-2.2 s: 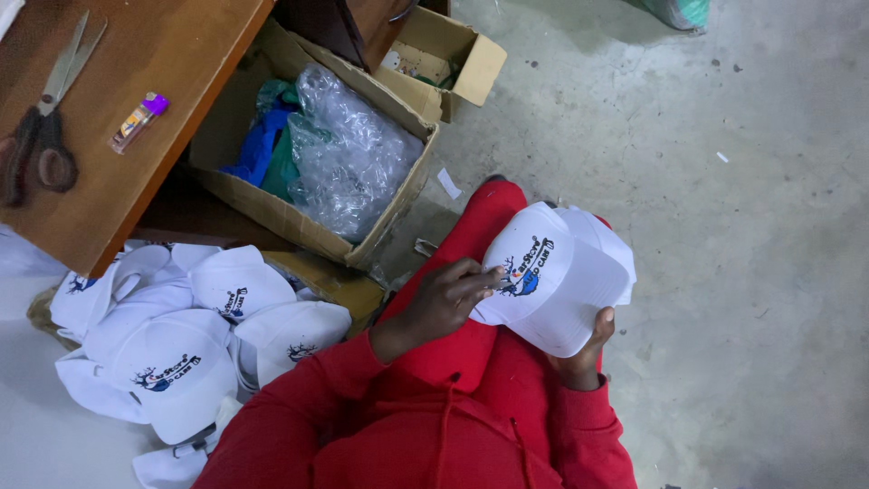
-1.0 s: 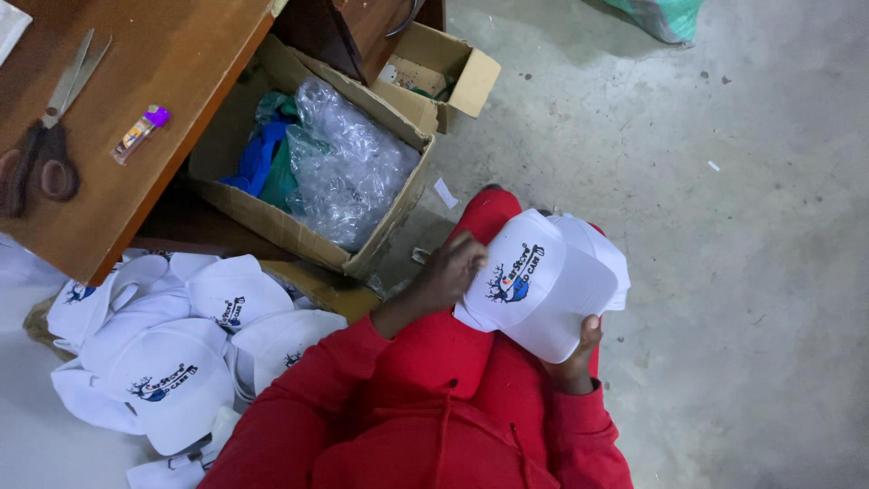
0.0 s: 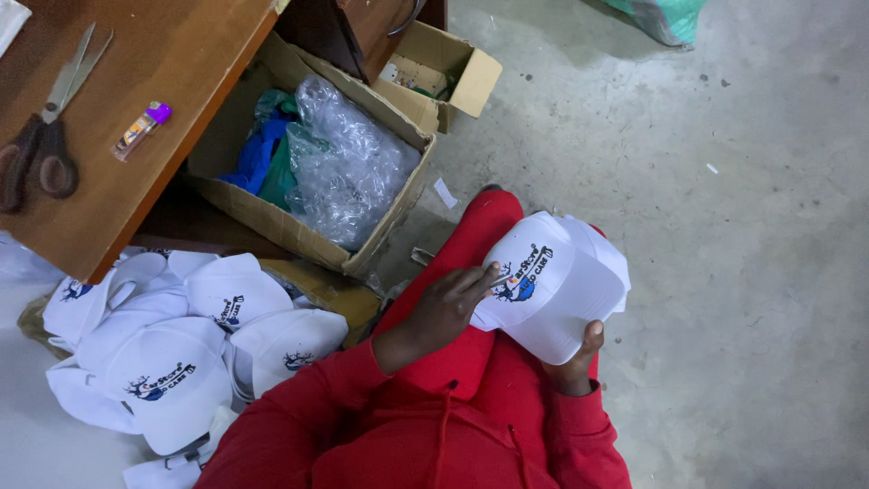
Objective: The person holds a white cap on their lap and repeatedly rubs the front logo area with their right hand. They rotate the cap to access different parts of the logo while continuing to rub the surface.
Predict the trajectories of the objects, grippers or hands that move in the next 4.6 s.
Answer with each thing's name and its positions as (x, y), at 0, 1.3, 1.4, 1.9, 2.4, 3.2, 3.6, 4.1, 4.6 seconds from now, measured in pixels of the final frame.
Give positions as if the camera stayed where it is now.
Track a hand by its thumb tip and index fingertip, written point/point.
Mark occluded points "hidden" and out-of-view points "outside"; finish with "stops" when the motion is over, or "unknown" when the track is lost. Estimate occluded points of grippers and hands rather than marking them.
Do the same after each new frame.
right hand: (609, 326)/(577, 281) (622, 317)/(581, 275) (618, 312)/(578, 272) (613, 315)/(571, 283) (611, 310)/(577, 277) (601, 315)/(559, 289) (597, 311)/(565, 285) stops

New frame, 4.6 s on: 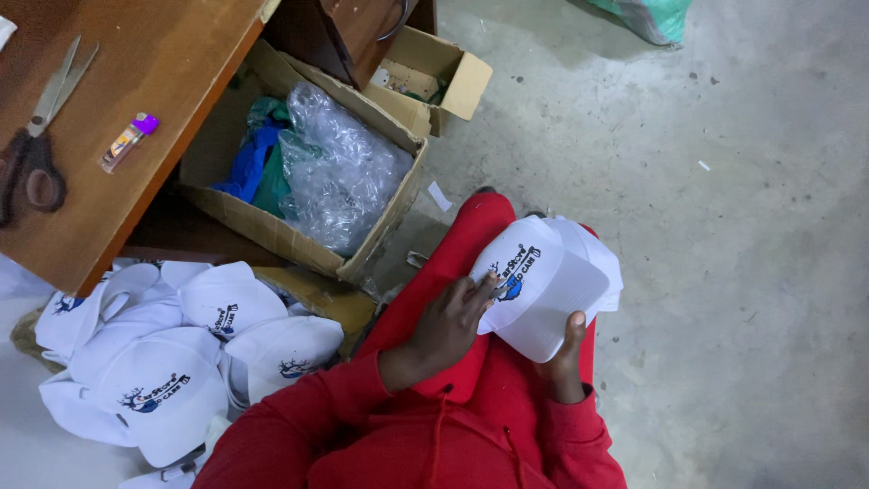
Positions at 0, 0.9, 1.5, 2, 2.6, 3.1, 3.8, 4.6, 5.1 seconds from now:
left hand: (492, 313)/(496, 287) (497, 313)/(497, 287) (488, 310)/(492, 288) (490, 313)/(495, 293) (491, 312)/(495, 296) (488, 305)/(500, 284) (478, 298)/(502, 284) stops
right hand: (589, 311)/(556, 282) (583, 309)/(546, 285) (577, 310)/(538, 285) (602, 312)/(563, 281) (603, 305)/(565, 280) (583, 313)/(557, 283) (589, 307)/(567, 277) (596, 303)/(559, 277) (597, 298)/(559, 276)

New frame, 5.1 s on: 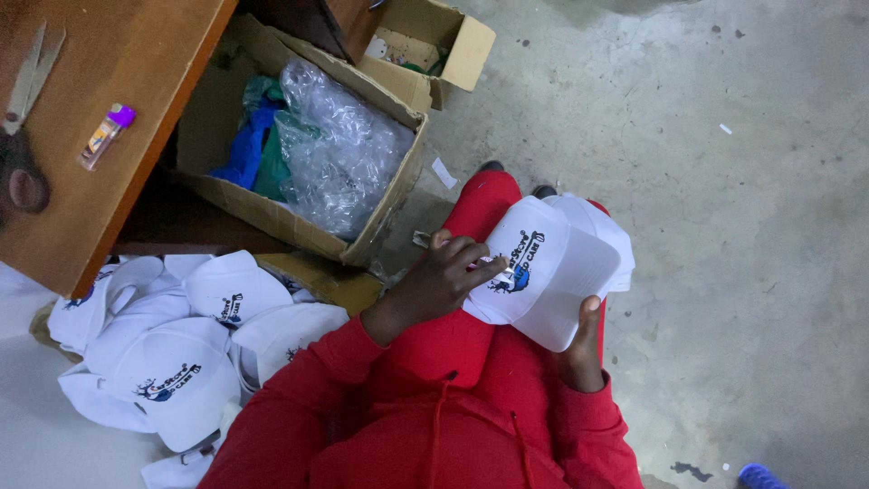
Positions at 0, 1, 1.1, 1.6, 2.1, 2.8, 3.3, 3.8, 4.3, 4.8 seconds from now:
left hand: (478, 281)/(504, 270) (482, 281)/(504, 272) (482, 282)/(503, 273) (482, 278)/(502, 270) (486, 282)/(504, 272) (484, 283)/(503, 275) (495, 287)/(510, 269) (490, 282)/(508, 270) stops
right hand: (606, 287)/(566, 261) (601, 287)/(566, 261) (601, 287)/(565, 262) (603, 286)/(559, 263) (601, 288)/(563, 263) (603, 285)/(564, 261) (597, 290)/(561, 267) (597, 290)/(560, 268) (596, 290)/(562, 264) (589, 292)/(566, 264)

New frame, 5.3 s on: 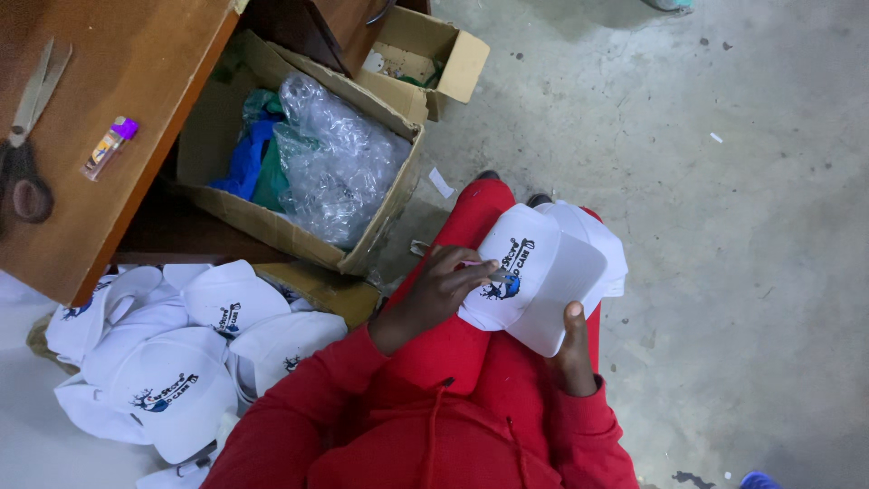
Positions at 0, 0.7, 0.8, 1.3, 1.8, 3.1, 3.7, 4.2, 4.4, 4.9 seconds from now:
small pink-handled metal tool: (485, 268) (485, 266) (484, 267) (489, 270) (498, 279) stops
left hand: (484, 289)/(501, 274) (491, 289)/(502, 277) (492, 290)/(503, 277) (489, 291)/(504, 280) (498, 303)/(511, 292) (489, 296)/(499, 285) (485, 293)/(498, 286) (483, 292)/(499, 286) (485, 296)/(499, 286) (498, 306)/(505, 294)
right hand: (581, 298)/(555, 273) (574, 301)/(552, 271) (574, 299)/(550, 268) (580, 299)/(552, 268) (564, 299)/(537, 278) (575, 298)/(547, 272) (575, 296)/(541, 273) (577, 296)/(540, 276) (575, 296)/(543, 275) (563, 298)/(548, 275)

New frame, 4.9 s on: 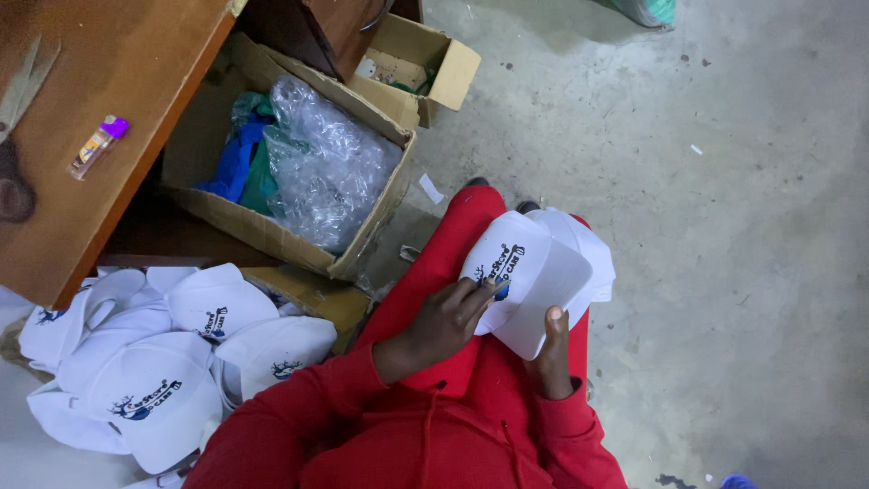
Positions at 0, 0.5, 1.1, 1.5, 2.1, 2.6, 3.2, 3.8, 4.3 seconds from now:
small pink-handled metal tool: (489, 287) (494, 290) (496, 288) (497, 287) (483, 272) stops
left hand: (492, 309)/(498, 298) (497, 312)/(499, 297) (497, 311)/(499, 298) (497, 309)/(499, 296) (477, 293)/(490, 274) (469, 289)/(492, 274) (473, 288)/(495, 273) (475, 286)/(490, 274) (474, 283)/(487, 270)
right hand: (556, 301)/(540, 279) (560, 306)/(544, 279) (569, 305)/(544, 275) (573, 303)/(545, 275) (579, 311)/(546, 280) (583, 308)/(542, 277) (573, 308)/(531, 283) (569, 309)/(536, 279) (557, 329)/(531, 284)

